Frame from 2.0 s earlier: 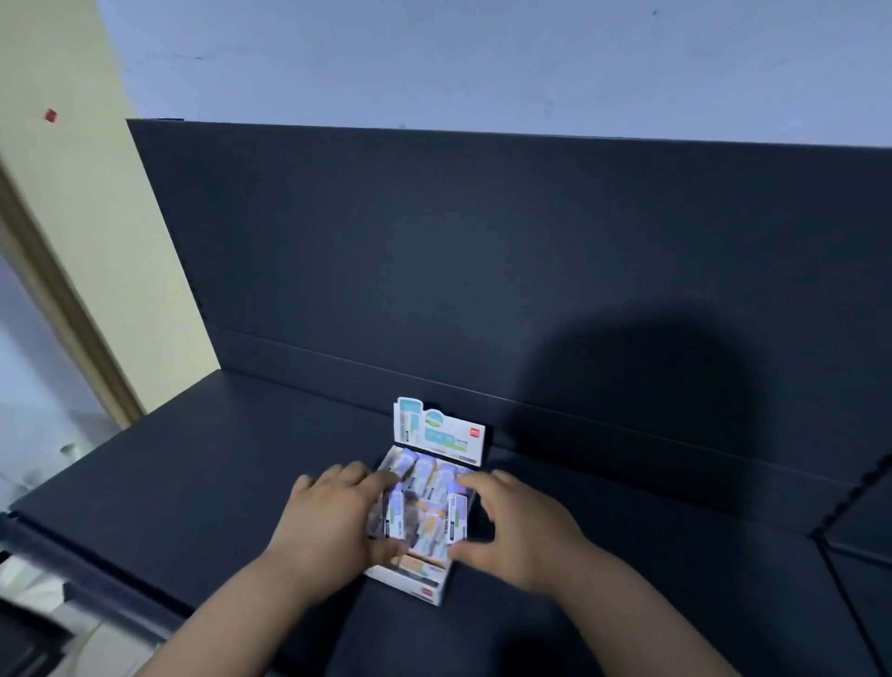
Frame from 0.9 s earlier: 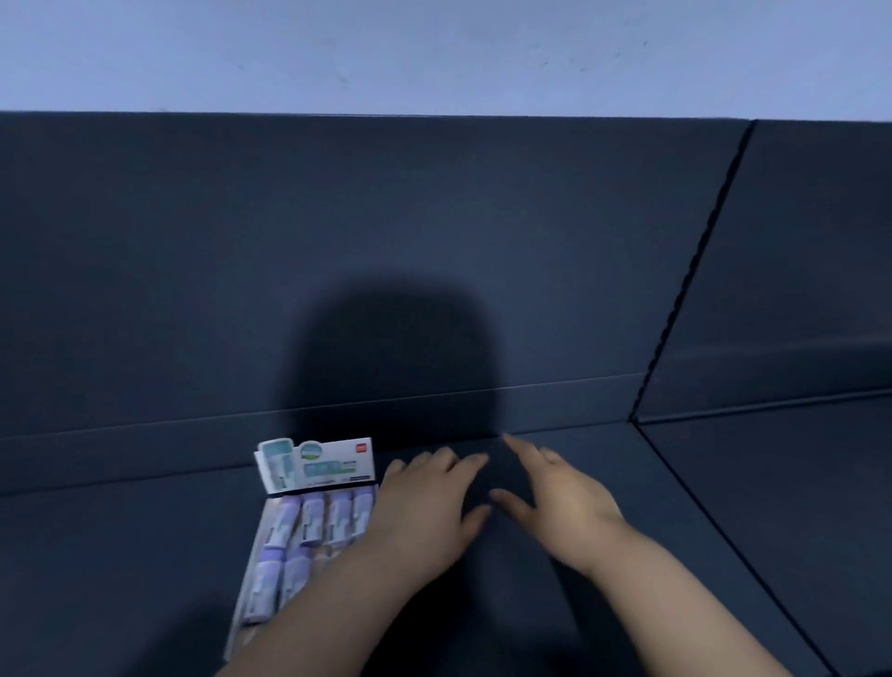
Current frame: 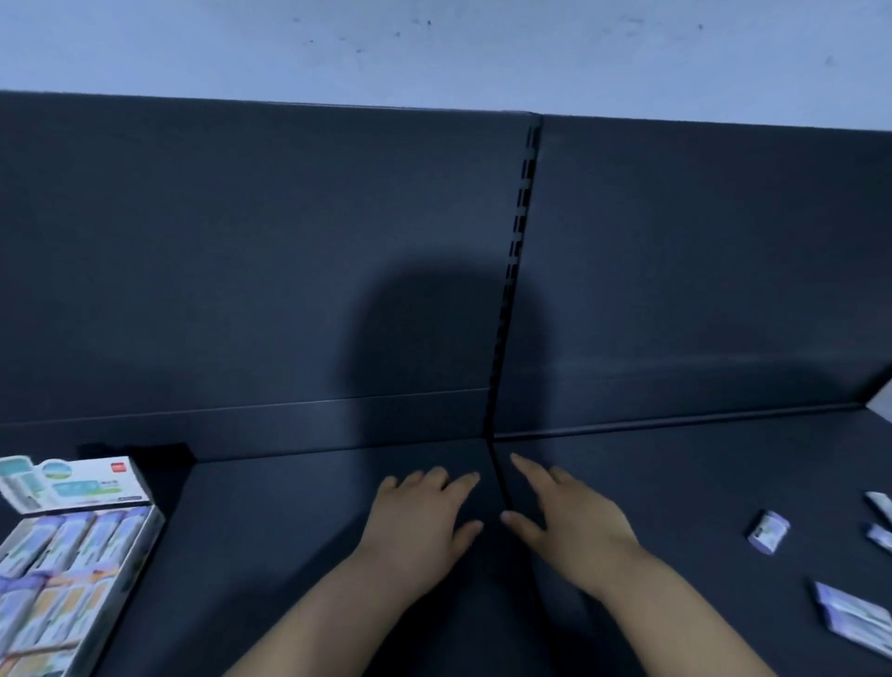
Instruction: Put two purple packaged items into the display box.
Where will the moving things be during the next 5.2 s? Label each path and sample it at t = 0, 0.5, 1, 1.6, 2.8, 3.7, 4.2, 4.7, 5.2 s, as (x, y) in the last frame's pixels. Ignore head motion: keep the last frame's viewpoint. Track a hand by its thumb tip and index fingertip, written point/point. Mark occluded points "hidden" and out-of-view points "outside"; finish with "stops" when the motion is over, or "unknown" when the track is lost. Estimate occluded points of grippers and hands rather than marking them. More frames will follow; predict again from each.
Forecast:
purple packaged eraser: (768, 532) (768, 532) (768, 532) (779, 518) (815, 514) (820, 514) (743, 515) outside outside
purple packaged eraser: (881, 505) (881, 505) (881, 505) hidden (854, 498) (833, 503) (763, 506) outside (110, 615)
left hand: (485, 508)/(482, 450) (618, 502)/(606, 456) (775, 508)/(749, 464) (798, 526)/(776, 484) (842, 533)/(786, 473) (838, 531)/(777, 471) (782, 553)/(709, 507) outside outside/(38, 660)
right hand: (499, 506)/(509, 439) (630, 493)/(625, 439) (769, 489)/(741, 442) (820, 492)/(789, 453) (865, 492)/(874, 495) (851, 526)/(801, 474) (784, 542)/(730, 485) outside/(371, 655) outside/(114, 589)

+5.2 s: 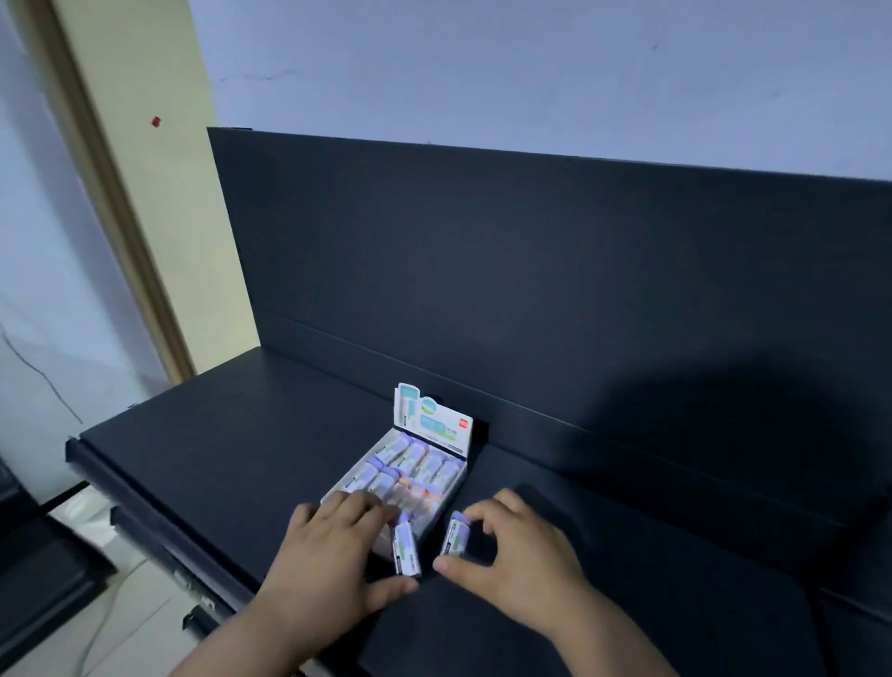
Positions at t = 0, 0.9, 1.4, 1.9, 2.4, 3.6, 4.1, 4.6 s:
purple packaged eraser: (406, 546) (394, 493) stops
purple packaged eraser: (456, 536) (414, 500) stops
left hand: (421, 602)/(403, 535) (386, 457)/(415, 443) (471, 529)/(498, 508) (758, 665)/(764, 574) outside outside outside outside
right hand: (431, 564)/(455, 516) (384, 487)/(424, 441) (484, 496)/(532, 455) (760, 665)/(799, 596) outside outside outside outside

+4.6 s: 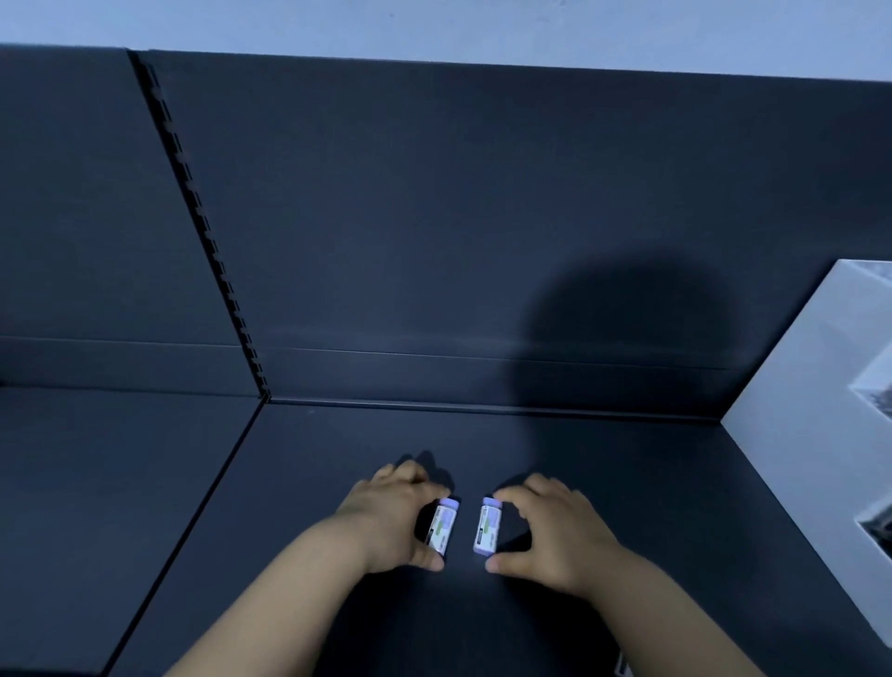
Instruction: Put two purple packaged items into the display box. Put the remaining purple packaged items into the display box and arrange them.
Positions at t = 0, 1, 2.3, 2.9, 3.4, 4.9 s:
purple packaged eraser: (442, 526) (175, 574) outside outside hidden hidden
purple packaged eraser: (488, 526) (216, 559) outside outside outside hidden
left hand: (446, 556)/(455, 477) (176, 629)/(168, 553) outside outside outside (246, 478)/(271, 437)
right hand: (480, 558)/(484, 485) (220, 599)/(218, 514) outside outside outside (294, 481)/(338, 430)

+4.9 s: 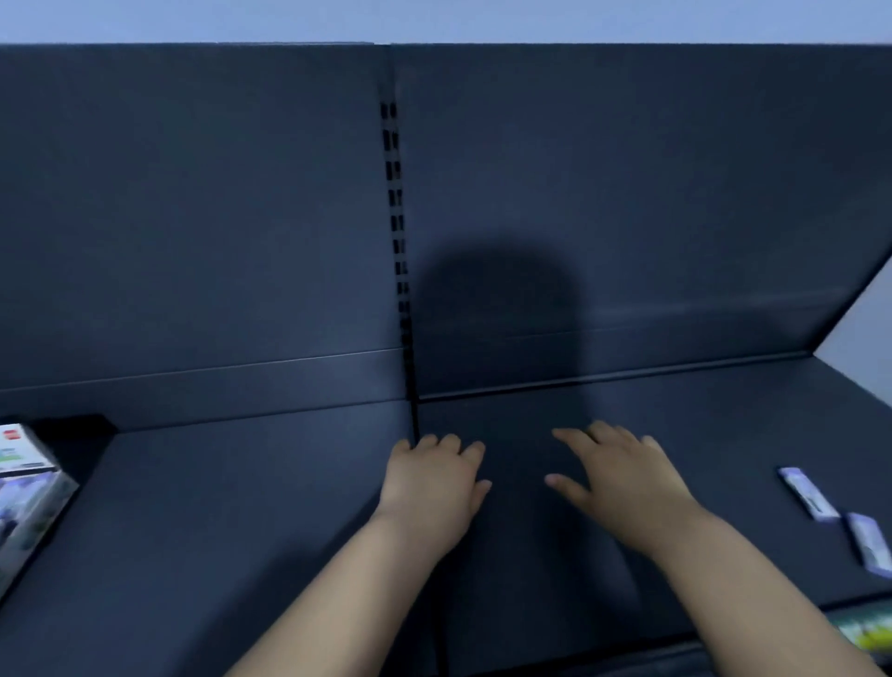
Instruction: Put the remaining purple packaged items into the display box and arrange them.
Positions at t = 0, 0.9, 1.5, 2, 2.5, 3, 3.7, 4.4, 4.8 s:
purple packaged eraser: (808, 493) (808, 493) (787, 480) (760, 486) (512, 623) outside outside outside outside
purple packaged eraser: (870, 543) (870, 543) (844, 501) (772, 467) (519, 580) outside outside outside outside
left hand: (488, 470)/(480, 429) (794, 508)/(761, 458) (810, 492)/(763, 428) (790, 499)/(732, 437) outside/(501, 599) outside outside outside outside
right hand: (540, 463)/(548, 410) (805, 469)/(787, 450) (864, 526)/(828, 468) (796, 491)/(753, 440) (534, 616)/(492, 548) outside/(69, 672) outside outside outside

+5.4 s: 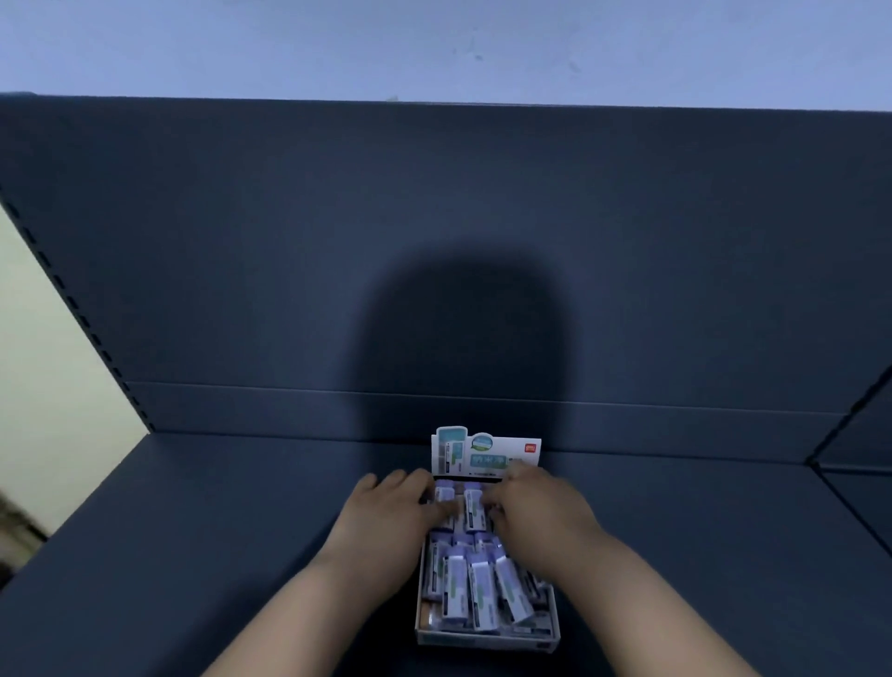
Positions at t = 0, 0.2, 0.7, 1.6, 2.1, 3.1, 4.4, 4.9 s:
purple packaged eraser: (537, 568) (537, 568) (537, 568) (537, 568) (537, 568) (539, 555) (527, 515) (525, 511)
left hand: (429, 524)/(465, 498) (397, 576)/(436, 549) (389, 578)/(408, 535) (393, 601)/(455, 549) (468, 543)/(511, 521) (466, 510)/(514, 488) (413, 497)/(473, 467) (378, 582)/(441, 564)
right hand: (499, 501)/(481, 496) (497, 496)/(488, 498) (476, 493)/(480, 489) (533, 503)/(504, 490) (549, 508)/(512, 486) (538, 604)/(511, 503) (509, 542)/(519, 476) (512, 525)/(522, 477)

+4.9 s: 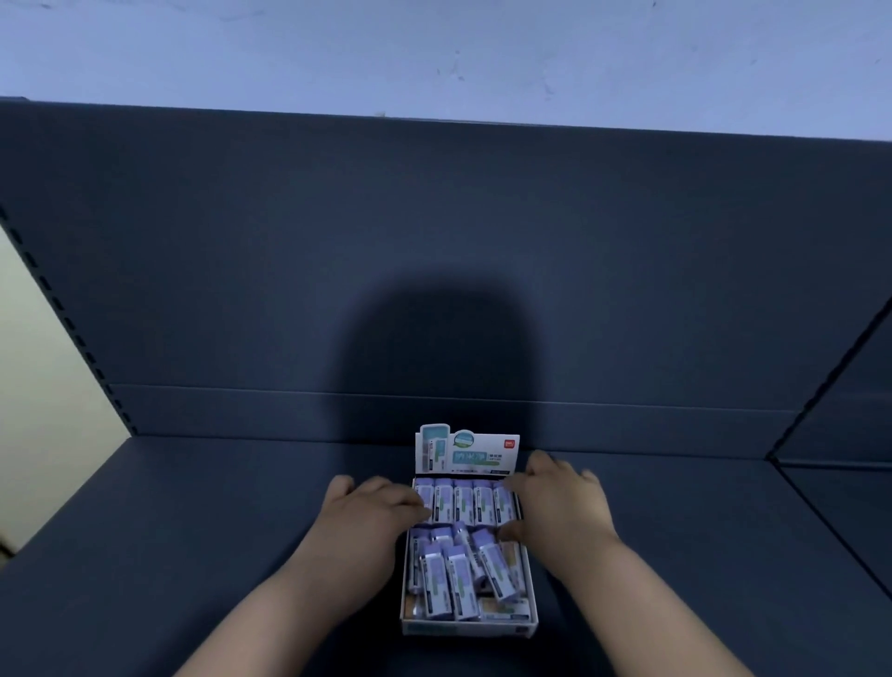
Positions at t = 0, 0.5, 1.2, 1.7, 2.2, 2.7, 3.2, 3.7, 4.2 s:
purple packaged eraser: (435, 582) (435, 582) (435, 582) (435, 582) (435, 582) (413, 578) (426, 586) (445, 572) (429, 579)
purple packaged eraser: (461, 584) (461, 584) (461, 584) (461, 584) (461, 584) (460, 587) (487, 569) (482, 588) (479, 583)
purple packaged eraser: (495, 567) (494, 570) (520, 560) (516, 564) (515, 564) (507, 574) stops
left hand: (363, 574)/(424, 557) (385, 584)/(439, 559) (434, 565)/(440, 547) (438, 570)/(442, 558) (444, 575)/(443, 559) (445, 605)/(444, 511) (446, 619)/(433, 528) (456, 620)/(452, 517) (438, 624)/(439, 512)
right hand: (492, 519)/(502, 474) (491, 606)/(467, 517) (502, 584)/(501, 501) (496, 583)/(492, 500) (487, 577)/(486, 496) (468, 581)/(446, 502) (472, 600)/(461, 517) (465, 617)/(461, 534) (469, 607)/(459, 526)

